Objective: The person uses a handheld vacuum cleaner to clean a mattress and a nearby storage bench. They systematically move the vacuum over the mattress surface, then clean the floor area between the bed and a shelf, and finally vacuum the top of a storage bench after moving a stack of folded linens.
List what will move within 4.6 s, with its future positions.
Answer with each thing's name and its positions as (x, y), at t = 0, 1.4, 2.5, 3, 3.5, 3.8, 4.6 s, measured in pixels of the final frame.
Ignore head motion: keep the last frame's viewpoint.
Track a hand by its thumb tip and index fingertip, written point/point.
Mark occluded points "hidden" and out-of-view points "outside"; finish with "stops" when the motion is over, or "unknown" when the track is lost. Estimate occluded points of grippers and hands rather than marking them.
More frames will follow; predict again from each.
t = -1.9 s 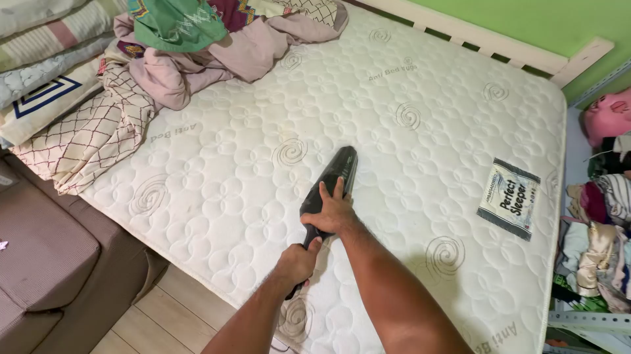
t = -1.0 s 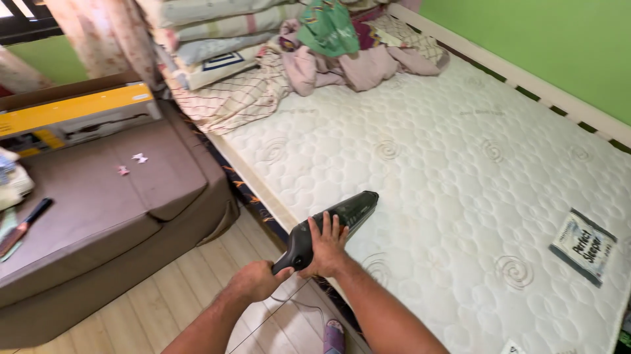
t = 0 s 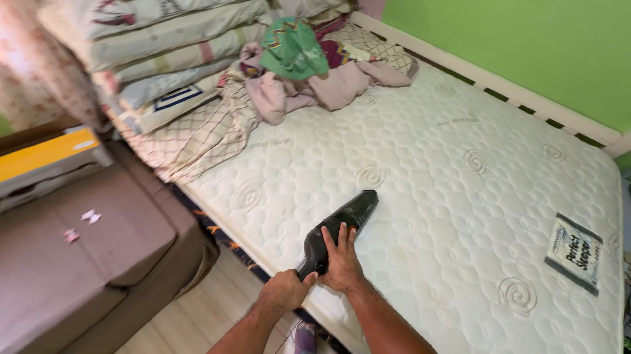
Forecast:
black handheld vacuum cleaner: (336, 226) (242, 220) (294, 166) (291, 158) (266, 185) (262, 180) (288, 158)
left hand: (316, 275)/(295, 288) (201, 270)/(185, 288) (278, 195)/(263, 219) (273, 190)/(258, 206) (235, 215)/(224, 234) (238, 208)/(238, 208) (266, 173)/(264, 179)
right hand: (315, 281)/(325, 228) (216, 274)/(231, 218) (282, 208)/(286, 166) (273, 198)/(284, 156) (245, 223)/(271, 215) (244, 209)/(242, 215) (268, 186)/(298, 178)

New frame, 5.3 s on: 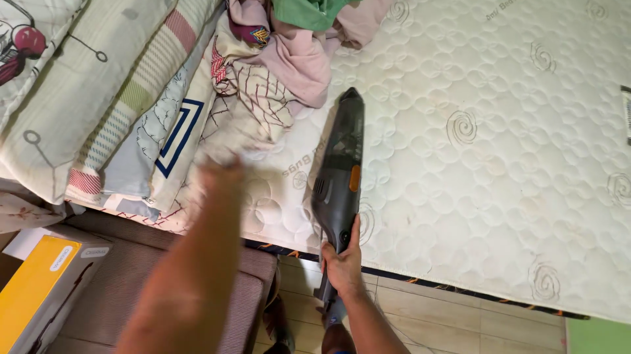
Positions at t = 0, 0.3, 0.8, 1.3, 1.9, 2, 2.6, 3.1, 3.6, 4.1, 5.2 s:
black handheld vacuum cleaner: (338, 177) (321, 195) (324, 224) (336, 204) (367, 224) (377, 228) (326, 206) (298, 189) (361, 224) (387, 238) (335, 184)
cream sheet with maroon grid pattern: (242, 123) (245, 111) (236, 136) stops
left hand: (204, 155)/(220, 149) (217, 133)/(230, 124) (283, 159)/(287, 161) (365, 215)/(356, 192) (400, 229)/(379, 210) (413, 231)/(389, 211) (349, 205)/(329, 185) (311, 184)/(293, 164) (384, 222)/(358, 202) (412, 239)/(388, 217) (350, 176)/(336, 159)
right hand: (326, 247)/(360, 218) (307, 266)/(344, 234) (329, 307)/(358, 264) (380, 274)/(385, 224) (432, 279)/(414, 230) (446, 274)/(425, 229) (389, 245)/(373, 199) (350, 231)/(339, 185) (424, 265)/(406, 218) (436, 282)/(427, 234) (384, 234)/(379, 186)

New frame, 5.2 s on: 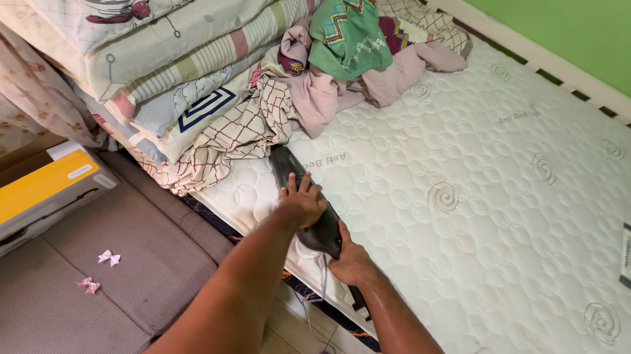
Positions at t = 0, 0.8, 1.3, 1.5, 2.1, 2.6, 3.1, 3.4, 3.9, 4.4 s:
black handheld vacuum cleaner: (308, 204) (348, 266) (322, 212) (314, 190) (318, 218) (345, 273) (311, 254) (278, 232) (250, 217) (308, 273)
left hand: (323, 201)/(318, 185) (376, 280)/(358, 245) (346, 234)/(332, 196) (337, 207)/(325, 173) (341, 224)/(326, 198) (377, 279)/(350, 255) (340, 253)/(314, 231) (305, 227)/(281, 206) (274, 214)/(253, 192) (340, 274)/(312, 250)
right hand: (334, 263)/(346, 219) (376, 335)/(390, 284) (339, 271)/(359, 231) (328, 242)/(350, 207) (341, 283)/(354, 236) (401, 347)/(392, 285) (365, 314)/(358, 258) (327, 285)/(323, 232) (292, 270)/(293, 219) (366, 338)/(358, 279)

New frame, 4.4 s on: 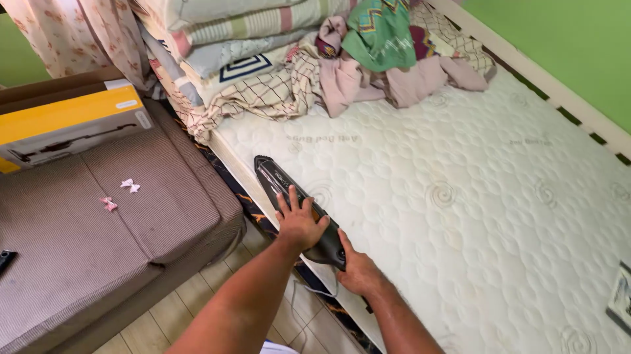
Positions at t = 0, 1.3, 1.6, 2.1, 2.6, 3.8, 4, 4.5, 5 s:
black handheld vacuum cleaner: (301, 213) (253, 157) (256, 166) (317, 223) (321, 221) (284, 175) (314, 202) (353, 250) (316, 183)
left hand: (328, 218)/(309, 197) (278, 161)/(262, 142) (282, 175)/(265, 150) (347, 234)/(325, 207) (348, 232)/(328, 206) (301, 182)/(293, 162) (334, 210)/(322, 190) (379, 263)/(364, 234) (329, 193)/(327, 172)
right hand: (341, 275)/(344, 227) (286, 205)/(291, 166) (290, 218)/(295, 176) (356, 289)/(360, 239) (357, 282)/(362, 237) (311, 227)/(320, 189) (345, 263)/(352, 218) (389, 322)/(396, 273) (325, 239)/(345, 207)

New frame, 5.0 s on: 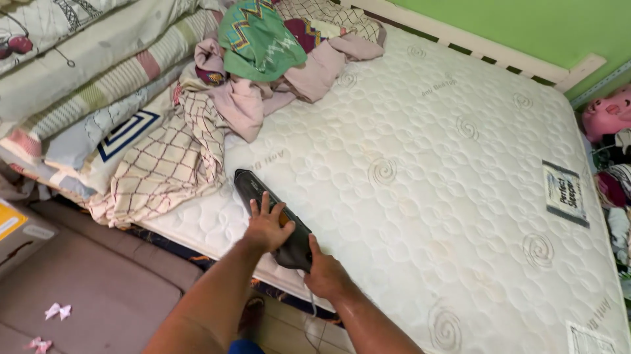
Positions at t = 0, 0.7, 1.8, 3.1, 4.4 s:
black handheld vacuum cleaner: (276, 221) (285, 197) (354, 202) (334, 92) (306, 72)
pale pink blanket: (281, 93) (281, 93) (281, 93) (308, 49) (266, 49)
green cloth with zigzag pattern: (258, 41) (258, 41) (258, 41) (258, 41) (212, 52)
maroon patterned cloth: (303, 34) (303, 34) (303, 34) (303, 34) (244, 25)
left hand: (294, 225)/(282, 203) (308, 201)/(293, 182) (368, 217)/(363, 186) (313, 85)/(313, 64) (248, 58)/(234, 46)
right hand: (311, 275)/(315, 232) (328, 244)/(333, 210) (351, 244)/(386, 236) (314, 116)/(338, 117) (294, 99)/(318, 93)

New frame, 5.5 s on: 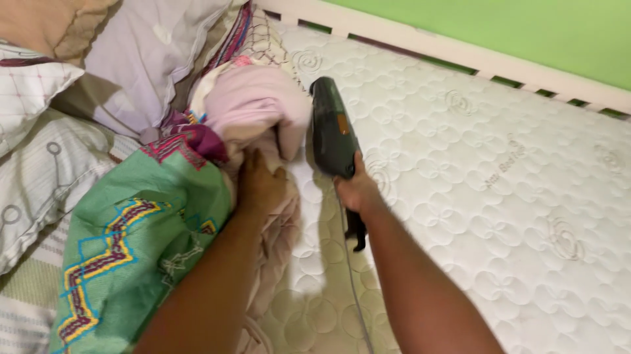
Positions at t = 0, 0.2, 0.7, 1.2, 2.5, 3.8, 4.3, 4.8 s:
black handheld vacuum cleaner: (334, 135) (332, 156) (373, 191) (374, 172) (355, 148) (392, 140) (399, 126) (392, 207)
pale pink blanket: (261, 143) (260, 147) (255, 179) stops
left hand: (281, 166)/(257, 146) (304, 181)/(290, 161) (378, 268)/(378, 257) (410, 244)/(363, 215) (377, 204)/(345, 187) (414, 184)/(377, 168) (414, 178)/(381, 159) (409, 279)/(374, 251)
right hand: (336, 180)/(362, 152) (334, 207)/(361, 179) (378, 245)/(396, 218) (389, 212)/(367, 230) (363, 189)/(336, 197) (361, 201)/(366, 180) (380, 176)/(389, 167) (404, 260)/(368, 265)

